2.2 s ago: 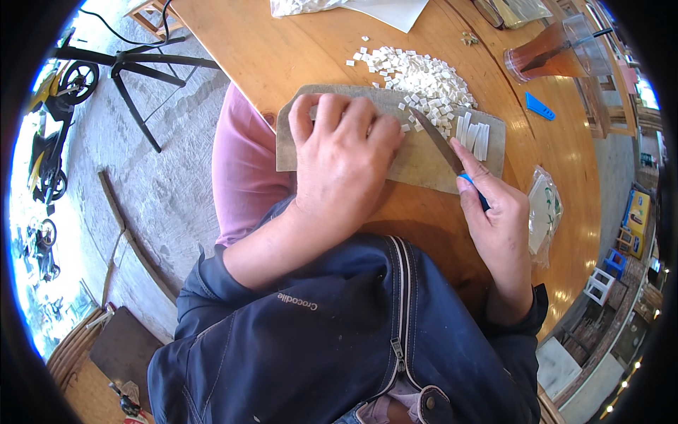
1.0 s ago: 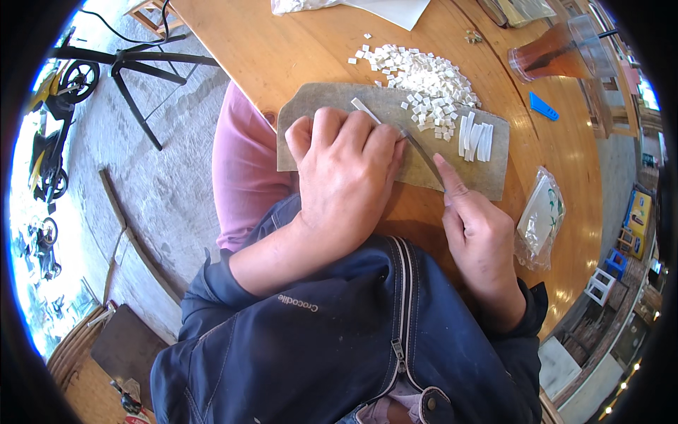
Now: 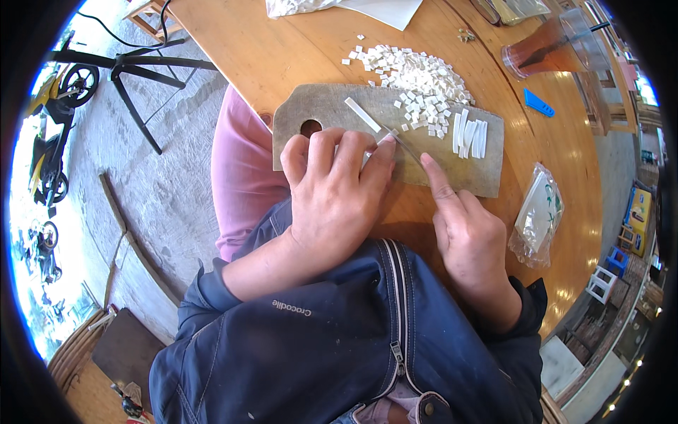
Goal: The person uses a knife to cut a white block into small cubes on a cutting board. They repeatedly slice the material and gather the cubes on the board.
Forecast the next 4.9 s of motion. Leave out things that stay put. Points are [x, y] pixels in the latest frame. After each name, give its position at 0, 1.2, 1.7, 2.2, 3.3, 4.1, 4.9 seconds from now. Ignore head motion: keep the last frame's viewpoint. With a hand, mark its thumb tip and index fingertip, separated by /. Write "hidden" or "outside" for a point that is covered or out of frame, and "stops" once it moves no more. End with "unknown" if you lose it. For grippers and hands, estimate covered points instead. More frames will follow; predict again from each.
knife with blue handle: [426, 172] [424, 179] [422, 178] [423, 183] [419, 180] [414, 179] [450, 165]
thin white strip: [379, 144] [375, 148] [377, 147] [376, 149] [376, 150] [370, 155] hidden
left hand: [383, 175]/[384, 146] [372, 178]/[380, 148] [371, 181]/[379, 150] [375, 182]/[380, 151] [368, 185]/[375, 154] [366, 185]/[373, 157] [359, 110]/[364, 96]
right hand: [443, 209]/[427, 156] [443, 214]/[427, 161] [442, 217]/[424, 161] [443, 216]/[424, 164] [442, 215]/[417, 166] [435, 215]/[413, 163] [459, 185]/[449, 142]

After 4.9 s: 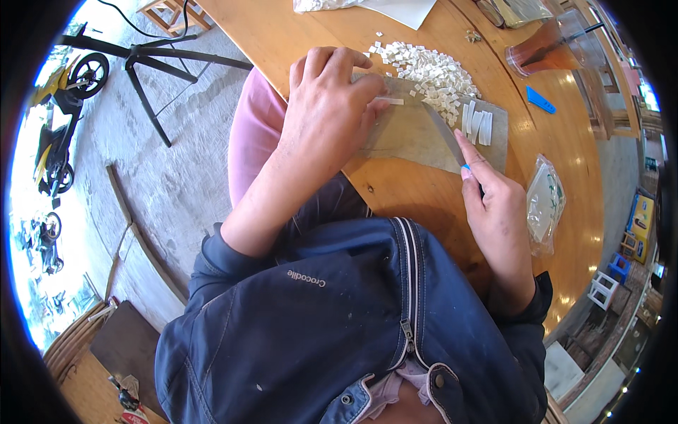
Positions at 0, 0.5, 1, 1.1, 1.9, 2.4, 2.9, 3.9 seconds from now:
knife with blue handle: [458, 155] [455, 156] [444, 159] [443, 159] [439, 161] [434, 155] [435, 164] [432, 167]
thin white strip: [383, 101] [402, 119] [397, 123] [397, 124] [397, 124] [399, 124] [395, 125] [391, 126]
left hand: [376, 102]/[380, 89] [399, 123]/[391, 110] [401, 149]/[411, 119] [401, 150]/[411, 120] [399, 154]/[404, 123] [398, 154]/[402, 125] [393, 154]/[400, 125] [389, 155]/[396, 130]
right hand: [466, 174]/[457, 133] [464, 177]/[455, 132] [455, 184]/[444, 133] [455, 184]/[442, 134] [453, 189]/[438, 138] [450, 195]/[433, 142] [446, 194]/[434, 140] [443, 198]/[431, 143]

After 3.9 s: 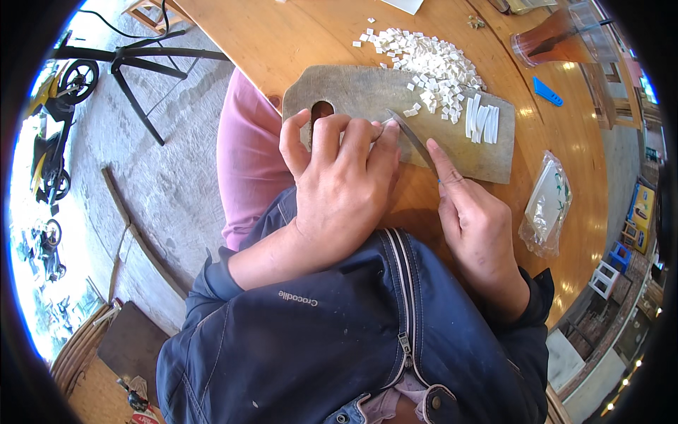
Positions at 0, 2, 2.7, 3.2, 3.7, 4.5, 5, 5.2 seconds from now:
knife with blue handle: [432, 165] [427, 167] [437, 166] [462, 141] [522, 129] [456, 151] [469, 138] [459, 152]
thin white strip: hidden hidden hidden hidden [472, 116] [373, 89] [391, 111] [397, 116]
left hand: [386, 154]/[392, 126] [381, 166]/[376, 139] [362, 154]/[368, 132] [366, 130]/[383, 116] [459, 124]/[462, 96] [349, 88]/[345, 71] [373, 124]/[365, 116] [384, 134]/[373, 122]
right hand: [444, 197]/[432, 140] [445, 202]/[423, 144] [447, 193]/[433, 141] [470, 165]/[464, 114] [523, 155]/[525, 111] [472, 176]/[458, 128] [476, 162]/[470, 113] [467, 172]/[462, 125]

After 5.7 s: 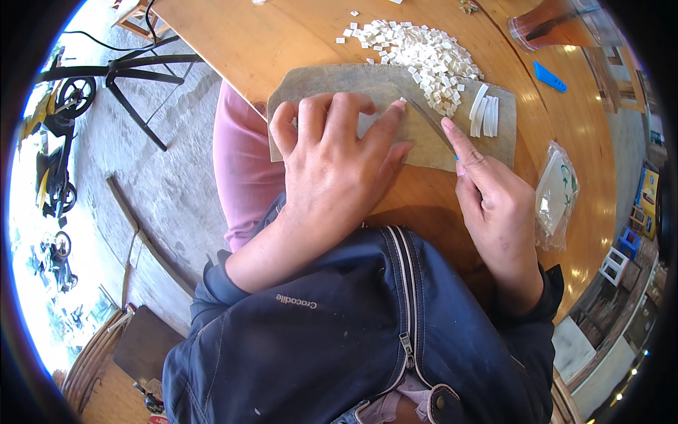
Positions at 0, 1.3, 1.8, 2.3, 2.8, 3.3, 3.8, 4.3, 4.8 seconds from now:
knife with blue handle: [448, 145] [448, 149] [441, 145] [446, 152] [439, 148] [439, 154] [436, 154] [435, 158] [445, 151]
left hand: [389, 144]/[400, 108] [389, 135]/[392, 117] [379, 133]/[396, 113] [382, 139]/[395, 113] [382, 138]/[392, 116] [381, 147]/[390, 117] [373, 143]/[389, 119] [377, 146]/[391, 120] [372, 155]/[385, 126]
right hand: [462, 176]/[445, 120] [464, 179]/[443, 124] [458, 182]/[437, 128] [461, 182]/[441, 127] [456, 180]/[435, 127] [455, 184]/[435, 130] [455, 182]/[434, 129] [453, 184]/[430, 136] [459, 178]/[440, 129]

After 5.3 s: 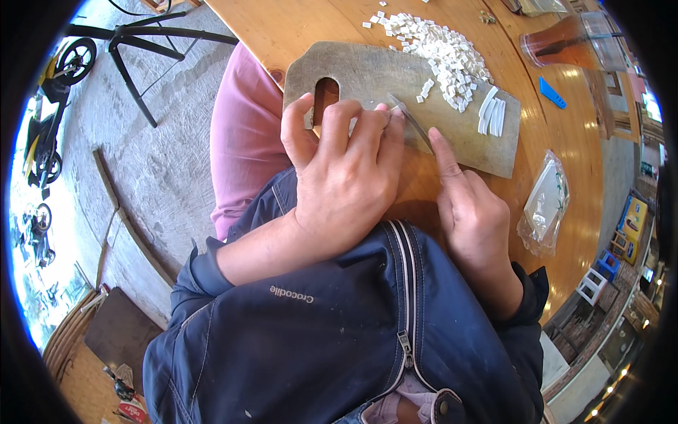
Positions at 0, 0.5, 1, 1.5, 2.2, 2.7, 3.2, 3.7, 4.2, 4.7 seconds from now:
knife with blue handle: [431, 146] [430, 155] [430, 155] [424, 165] [426, 155] [419, 165] [480, 127] [532, 122] stops
thin white strip: [393, 111] [387, 112] [386, 112] [379, 118] [385, 116] [387, 114] hidden hidden hidden hidden
left hand: [379, 142]/[395, 115] [378, 147]/[389, 118] [383, 155]/[381, 123] [367, 150]/[380, 126] [371, 145]/[389, 118] [359, 136]/[366, 120] [387, 131]/[404, 115] [467, 103]/[479, 79] [470, 94]/[471, 82] [473, 93]/[468, 83]
right hand: [451, 186]/[434, 132] [445, 186]/[430, 133] [447, 184]/[433, 131] [441, 194]/[428, 136] [444, 188]/[425, 134] [438, 187]/[423, 133] [485, 147]/[484, 105] [527, 143]/[535, 107] [521, 140]/[529, 101] [525, 139]/[533, 97]

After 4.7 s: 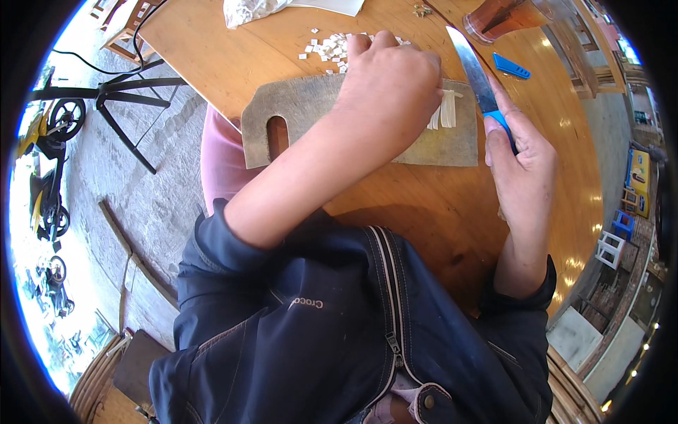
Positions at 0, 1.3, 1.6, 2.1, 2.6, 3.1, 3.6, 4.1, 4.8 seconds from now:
knife with blue handle: [487, 101] [419, 143] [414, 142] [426, 142] [419, 140] [418, 150] [421, 144] [409, 146] [404, 148]
thin white strip: [445, 93] [362, 118] [358, 127] [365, 119] [364, 119] [362, 123] [362, 120] [361, 122] [357, 125]
left hand: [427, 90]/[420, 82] [360, 139]/[373, 114] [358, 145]/[371, 117] [358, 152]/[368, 119] [361, 153]/[369, 120] [359, 153]/[365, 122] [354, 153]/[362, 124] [356, 158]/[360, 127] [346, 161]/[357, 130]
right hand: [489, 123]/[488, 77] [436, 169]/[414, 119] [435, 174]/[409, 123] [448, 170]/[421, 122] [449, 173]/[415, 129] [442, 173]/[413, 130] [443, 170]/[415, 126] [436, 176]/[403, 134] [433, 179]/[401, 137]

